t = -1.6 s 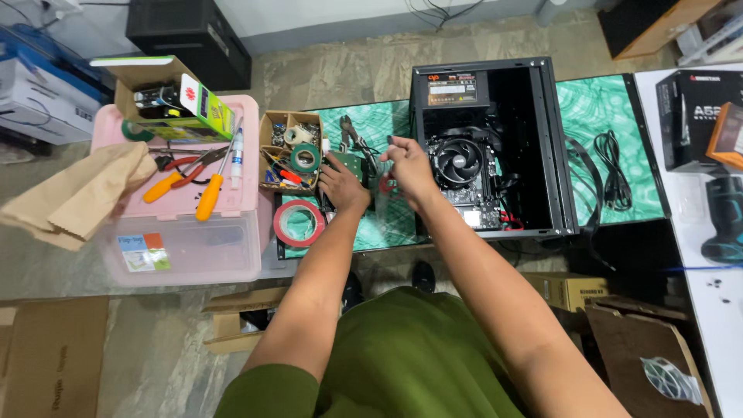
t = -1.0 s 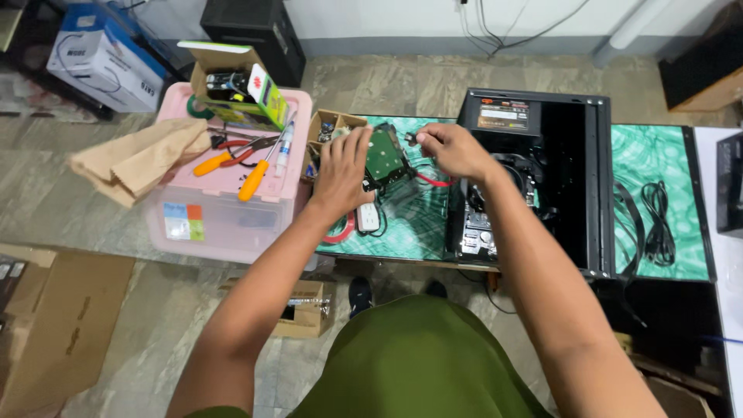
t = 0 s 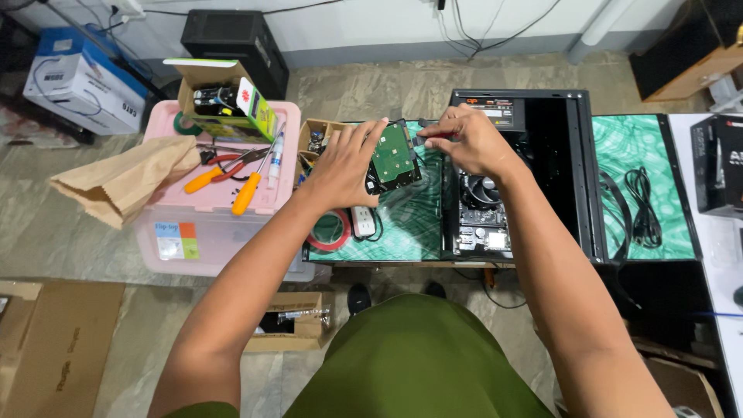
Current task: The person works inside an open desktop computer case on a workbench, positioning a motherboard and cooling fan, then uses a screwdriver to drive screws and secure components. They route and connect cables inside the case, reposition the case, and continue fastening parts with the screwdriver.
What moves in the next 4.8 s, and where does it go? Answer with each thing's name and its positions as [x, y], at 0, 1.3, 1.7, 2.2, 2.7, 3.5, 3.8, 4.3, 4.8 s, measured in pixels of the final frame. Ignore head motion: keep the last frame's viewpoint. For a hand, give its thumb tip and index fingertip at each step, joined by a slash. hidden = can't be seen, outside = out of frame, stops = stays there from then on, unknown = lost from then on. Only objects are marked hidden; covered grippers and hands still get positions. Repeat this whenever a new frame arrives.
hard drive with green circuit board: [389, 158] [511, 166] [497, 173] [490, 175] [490, 173] [525, 170] [513, 163] [518, 189] [568, 209]
red SATA cable: [439, 140] hidden [555, 169] [531, 173] [536, 169] [599, 158] [584, 155] [591, 207] [614, 230]
black power cable with connector: hidden hidden hidden hidden hidden hidden [536, 232] [593, 174] [592, 196]
left hand: [374, 202]/[382, 118] [485, 204]/[519, 127] [465, 209]/[509, 137] [458, 210]/[506, 139] [462, 209]/[500, 136] [503, 208]/[534, 137] [485, 196]/[527, 130] [472, 206]/[549, 162] [514, 222]/[599, 183]
right hand: [427, 148]/[420, 134] [542, 166]/[538, 153] [531, 176]/[526, 165] [522, 177]/[523, 178] [552, 160]/[545, 162] [506, 237]/[517, 236] [532, 225]/[539, 232] [585, 181]/[598, 194] [595, 212]/[586, 183]

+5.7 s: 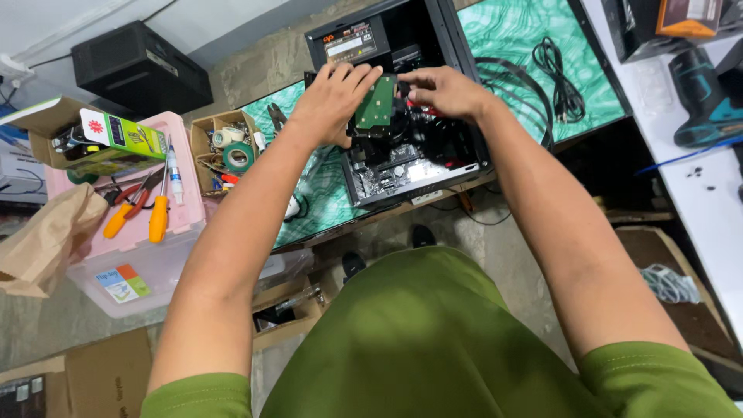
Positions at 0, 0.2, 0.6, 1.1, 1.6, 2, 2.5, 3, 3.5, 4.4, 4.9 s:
hard drive with green circuit board: [371, 107] [379, 111] [349, 125] [301, 130] [364, 117] [384, 116] [380, 118] [368, 110] [368, 98] [363, 89] [367, 84]
red SATA cable: [427, 110] [436, 114] [410, 129] [353, 133] [411, 114] [427, 108] [421, 110] [411, 115] [408, 97] [407, 92] [408, 87]
black power cable with connector: [403, 88] [408, 93] [389, 101] [355, 103] [396, 93] [408, 91] [403, 92] [394, 90] [395, 83] [391, 71] [395, 66]
left hand: [344, 143]/[377, 66] [350, 151]/[385, 72] [321, 168]/[350, 83] [279, 170]/[299, 89] [337, 159]/[363, 75] [358, 157]/[381, 74] [359, 167]/[379, 78] [341, 155]/[370, 71] [335, 139]/[376, 58] [334, 135]/[369, 47] [338, 129]/[375, 44]
right hand: [409, 96]/[396, 79] [413, 106]/[414, 86] [393, 111]/[392, 95] [359, 99]/[364, 109] [400, 89]/[402, 94] [412, 90]/[410, 89] [405, 92]/[404, 90] [398, 92]/[399, 92] [399, 90]/[400, 83] [396, 80]/[394, 75] [399, 77]/[401, 72]

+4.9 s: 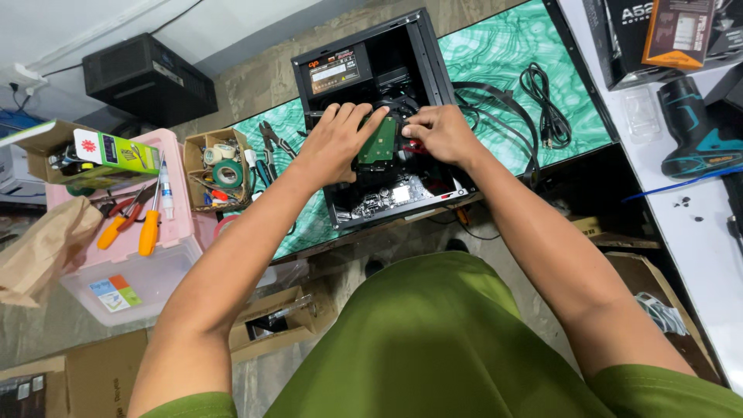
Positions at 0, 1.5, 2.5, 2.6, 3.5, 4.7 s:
hard drive with green circuit board: [376, 142] [382, 141] [389, 171] [389, 171] [396, 204] [403, 212]
left hand: [348, 179]/[384, 109] [356, 181]/[387, 107] [379, 206]/[375, 139] [375, 186]/[367, 146] [386, 218]/[386, 199] [386, 228]/[390, 210]
right hand: [406, 132]/[408, 125] [409, 130]/[411, 118] [386, 168]/[379, 153] [386, 171]/[380, 157] [403, 141]/[410, 139] [408, 161]/[412, 159]

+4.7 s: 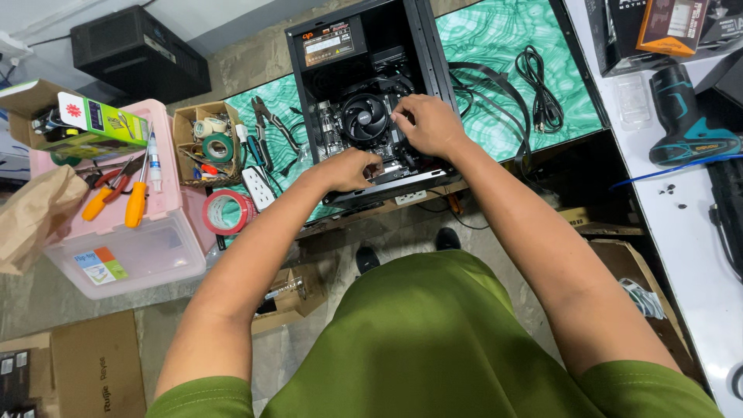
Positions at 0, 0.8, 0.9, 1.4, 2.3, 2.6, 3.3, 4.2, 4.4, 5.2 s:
hard drive with green circuit board: [389, 174] [385, 174] [387, 171] [385, 168] [384, 169] [386, 172] [387, 169] [387, 162] stops
left hand: [372, 189]/[376, 172] [385, 157]/[375, 173] [384, 155]/[373, 173] [385, 159]/[377, 168] [368, 189]/[375, 172] [367, 191]/[374, 174] [381, 170]/[371, 175] [362, 165]/[363, 154] [357, 162]/[364, 152] [369, 156]/[357, 146]
right hand: [394, 117]/[399, 117] [385, 123]/[389, 122] [382, 128]/[386, 125] [384, 152]/[386, 149] [400, 178]/[390, 170] [403, 179]/[390, 173] [373, 163]/[383, 167] [375, 160]/[373, 150] [380, 153]/[377, 145] [369, 150]/[372, 133]

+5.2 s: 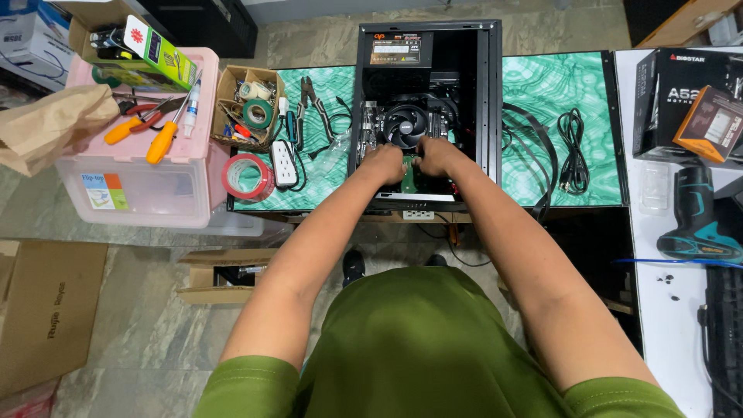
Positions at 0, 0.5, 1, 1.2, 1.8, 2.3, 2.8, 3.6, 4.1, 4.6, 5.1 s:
hard drive with green circuit board: [409, 174] [410, 174] [397, 162] stops
orange-handled screwdriver: [169, 128] [169, 128] [169, 128] [169, 128] [136, 122] [108, 116] [124, 124] [146, 152] [204, 191] [309, 274] [360, 314]
small screw: hidden hidden hidden hidden hidden hidden hidden [5, 106] [44, 115] [218, 208] [295, 260]
left hand: [405, 169]/[396, 156] [402, 169]/[392, 152] [377, 124]/[375, 116] [291, 114]/[286, 103] outside outside outside/[11, 113] [8, 107]/[5, 108] [35, 118]/[37, 113] [210, 214]/[214, 206] [280, 264]/[289, 256]
right hand: [409, 163]/[416, 149] [411, 154]/[417, 151] [381, 100]/[398, 98] [293, 83]/[308, 83] outside/[12, 104] outside/[1, 113] outside [10, 155]/[9, 147] [75, 232]/[68, 213] [233, 376]/[233, 341] outside/[316, 413]

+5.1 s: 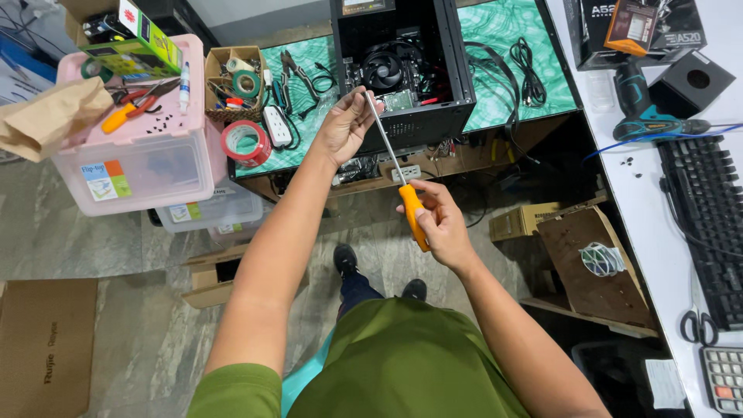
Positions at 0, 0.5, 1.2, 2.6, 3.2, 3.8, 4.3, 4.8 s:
hard drive with green circuit board: [398, 102] [398, 102] [398, 102] [398, 102] [398, 102] [382, 107] [382, 105] [391, 100]
orange-handled screwdriver: [406, 189] [367, 173] [366, 150] [439, 157] [414, 114] [385, 112] [405, 141] [420, 174]
small screw: [367, 92] [337, 83] [346, 66] [400, 79] [399, 34] [385, 38] [394, 68] [406, 95]
left hand: [356, 97]/[361, 91] [327, 87]/[333, 80] [337, 66]/[348, 64] [395, 73]/[403, 78] [380, 61]/[381, 63] [358, 88]/[357, 57] [375, 92]/[370, 79] [392, 96]/[396, 81]
right hand: [418, 211]/[413, 183] [384, 197]/[379, 170] [379, 175]/[377, 149] [441, 181]/[443, 153] [419, 143]/[425, 120] [389, 140]/[399, 120] [408, 168]/[415, 146] [421, 197]/[428, 174]

